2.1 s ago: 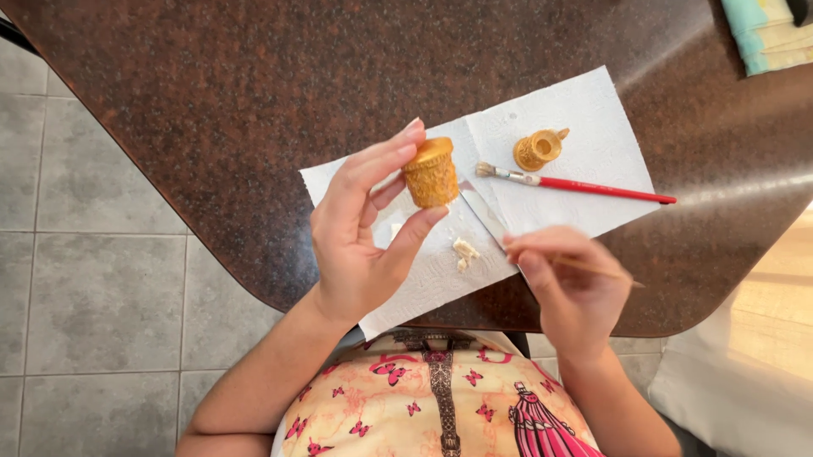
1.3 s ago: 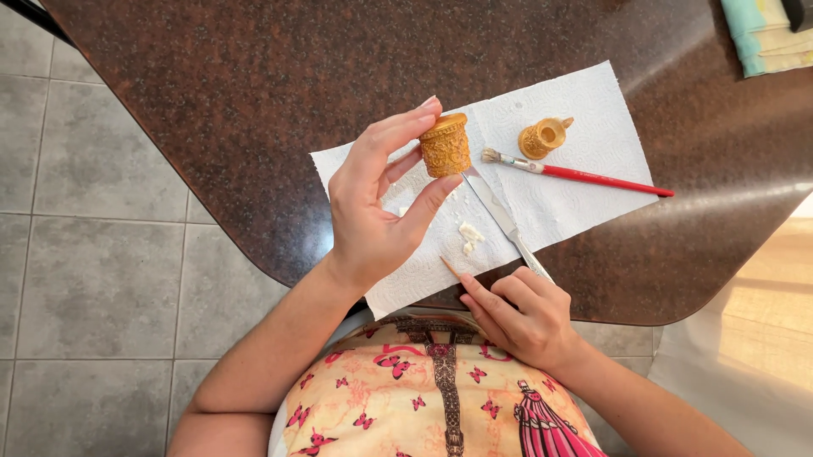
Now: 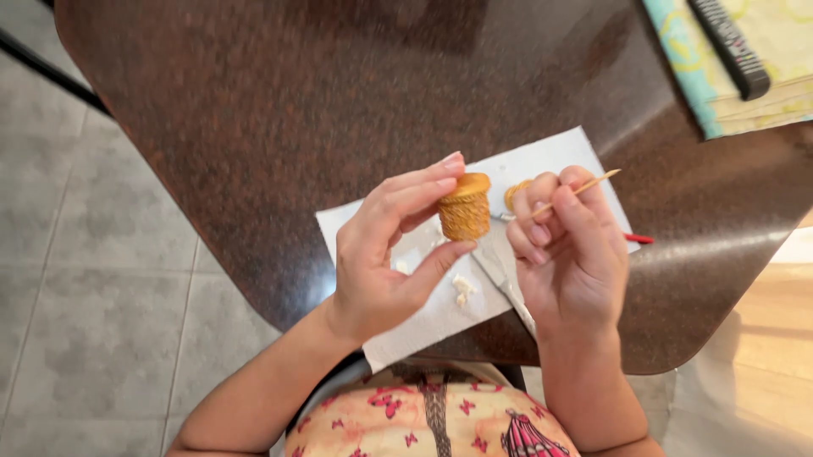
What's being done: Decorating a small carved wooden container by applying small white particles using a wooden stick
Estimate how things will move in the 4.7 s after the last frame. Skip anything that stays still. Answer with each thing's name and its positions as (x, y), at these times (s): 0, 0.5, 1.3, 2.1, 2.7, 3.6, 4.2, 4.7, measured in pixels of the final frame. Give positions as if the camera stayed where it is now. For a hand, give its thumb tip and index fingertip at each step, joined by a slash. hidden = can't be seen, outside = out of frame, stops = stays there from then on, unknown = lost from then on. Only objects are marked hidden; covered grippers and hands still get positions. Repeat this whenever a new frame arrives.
carved golden cylindrical container: (465, 208) (536, 159) (528, 166) (532, 173) (533, 175) stops
thin pointed wooden stick: (567, 196) (677, 207) (629, 201) (653, 267) (661, 269) (656, 265) (652, 257) (660, 253)
left hand: (472, 242)/(452, 184) (529, 206)/(522, 128) (520, 212)/(514, 140) (526, 213)/(521, 150) (524, 217)/(521, 152) (522, 217)/(519, 151) (527, 218)/(525, 158) (526, 220)/(525, 157)
right hand: (559, 195)/(566, 191) (618, 208)/(617, 204) (582, 200)/(583, 197) (586, 220)/(597, 228) (593, 222)/(606, 235) (590, 223)/(600, 232) (592, 220)/(601, 229) (602, 219)/(608, 224)

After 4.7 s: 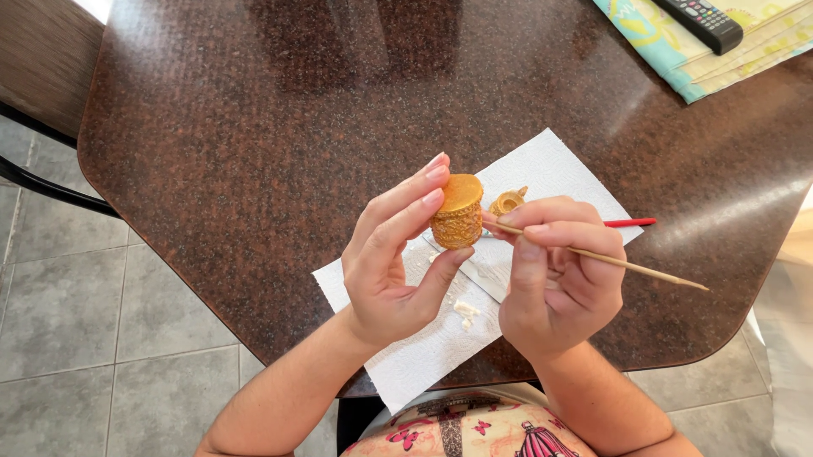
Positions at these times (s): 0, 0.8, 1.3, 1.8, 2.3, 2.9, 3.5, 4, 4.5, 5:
left hand: (462, 250)/(437, 197) (461, 253)/(437, 195) (462, 254)/(438, 197) (461, 253)/(438, 196) (454, 246)/(427, 187) stops

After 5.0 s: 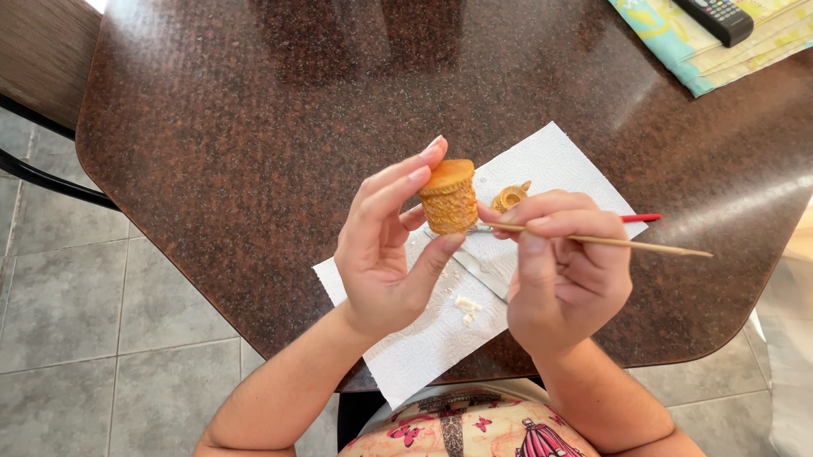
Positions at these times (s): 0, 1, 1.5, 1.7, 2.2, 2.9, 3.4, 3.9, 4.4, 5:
carved golden cylindrical container: (448, 197) (444, 192) (444, 191) (444, 190) (446, 191) (445, 192) (444, 193) (444, 192) (430, 175) (438, 180)
thin pointed wooden stick: (596, 240) (582, 236) (582, 239) (578, 240) (593, 240) (587, 235) (588, 234) (587, 232) (537, 301) (469, 344)
left hand: (453, 237)/(425, 176) (450, 231)/(423, 168) (450, 230)/(423, 169) (450, 229)/(423, 168) (450, 230)/(423, 169) (445, 232)/(424, 168) (447, 231)/(425, 168) (447, 231)/(425, 166) (439, 212)/(410, 151) (451, 215)/(421, 158)
right hand: (537, 226)/(544, 228) (524, 223)/(527, 224) (522, 225)/(524, 227) (516, 227)/(521, 229) (531, 224)/(536, 226) (526, 221)/(532, 222) (529, 220)/(533, 224) (527, 220)/(533, 221) (500, 294)/(484, 295) (473, 350)/(466, 342)

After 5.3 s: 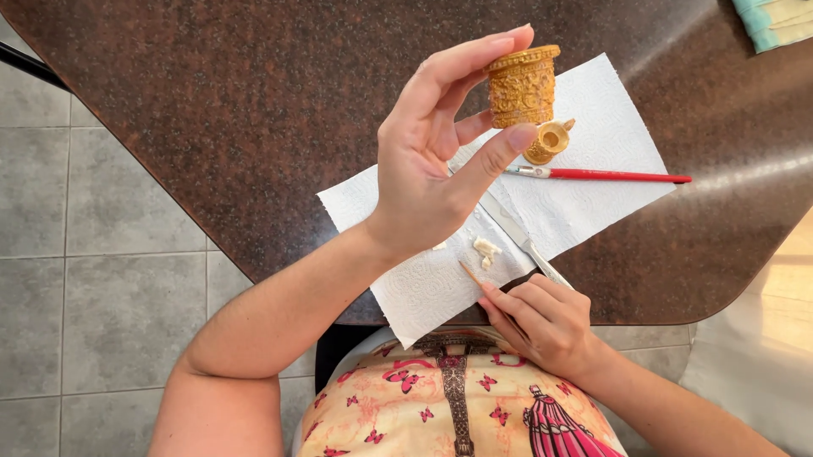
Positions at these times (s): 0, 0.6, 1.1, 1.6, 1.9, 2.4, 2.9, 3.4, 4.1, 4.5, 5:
carved golden cylindrical container: (522, 88) (527, 89) (545, 113) (556, 121) (559, 120) (560, 122) (561, 123) (560, 123) (559, 123) (552, 112) (541, 108)
thin pointed wooden stick: (489, 292) (565, 279) (739, 107) (725, 154) (714, 158) (708, 165) (707, 163) (708, 165) (703, 165) (707, 162) (531, 306)
left hand: (531, 134)/(506, 49) (530, 138)/(509, 47) (535, 170)/(529, 68) (545, 182)/(547, 97) (547, 178)/(550, 97) (546, 178)/(553, 98) (546, 182)/(550, 100) (550, 181)/(550, 100) (547, 180)/(550, 98) (541, 166)/(543, 85) (542, 156)/(537, 80)
right hand: (483, 298)/(488, 289) (533, 270)/(542, 264) (728, 112)/(702, 107) (666, 161)/(652, 159) (646, 163)/(636, 161) (643, 164)/(633, 165) (648, 165)/(638, 163) (646, 168)/(636, 164) (643, 167)/(633, 166) (661, 163)/(654, 160) (504, 292)/(492, 283)

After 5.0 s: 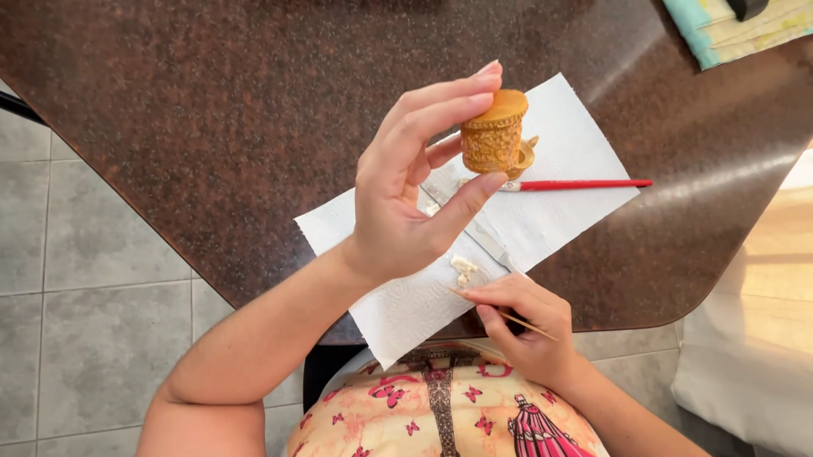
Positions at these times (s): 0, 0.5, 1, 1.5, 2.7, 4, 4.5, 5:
carved golden cylindrical container: (493, 132) (492, 131) (493, 136) (490, 139) (515, 150) stops
thin pointed wooden stick: (508, 316) (479, 319) (539, 283) (658, 212) (639, 272) (637, 273) (637, 272) (649, 271)
left hand: (499, 175)/(486, 107) (499, 171)/(487, 105) (493, 181)/(481, 99) (478, 185)/(473, 104) (491, 199)/(500, 109) stops
right hand: (482, 304)/(470, 295) (482, 329)/(467, 322) (675, 220)/(657, 224) (584, 182)/(566, 182) (569, 231)/(575, 233) (567, 236)/(573, 236) (568, 234)/(577, 236) (574, 234)/(585, 233)

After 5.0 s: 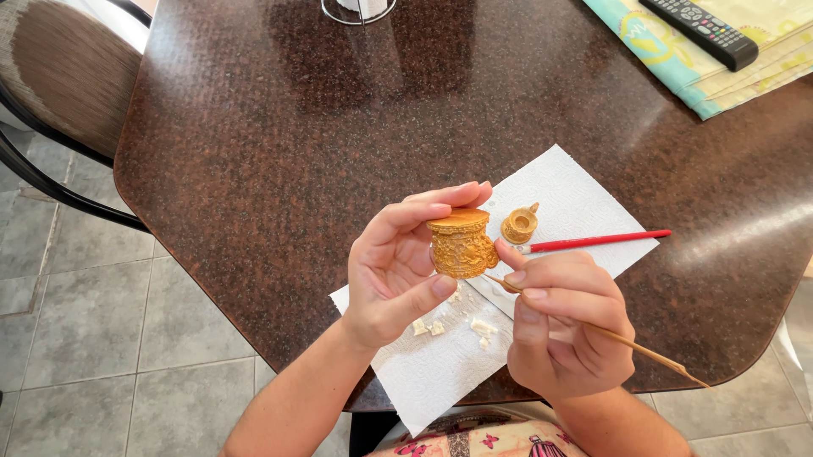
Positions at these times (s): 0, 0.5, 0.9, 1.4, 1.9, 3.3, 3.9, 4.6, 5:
carved golden cylindrical container: (461, 244) (463, 244) (462, 243) (461, 244) (462, 243) (461, 245) (442, 213) (452, 215) (452, 210)
thin pointed wooden stick: (596, 330) (598, 329) (590, 330) (589, 331) (589, 331) (588, 331) (589, 333) (492, 382) (496, 390)
left hand: (448, 282)/(445, 217) (449, 282)/(446, 217) (449, 282)/(447, 217) (449, 282)/(447, 216) (449, 282)/(447, 217) (449, 283)/(447, 218) (439, 248)/(432, 186) (454, 243)/(443, 187) (452, 237)/(443, 184)
right hand: (530, 301)/(537, 300) (530, 300)/(537, 299) (529, 304)/(535, 303) (526, 304)/(531, 302) (527, 304)/(529, 303) (526, 304)/(532, 303) (535, 312)/(549, 309) (497, 392)/(486, 379) (508, 411)/(490, 396)

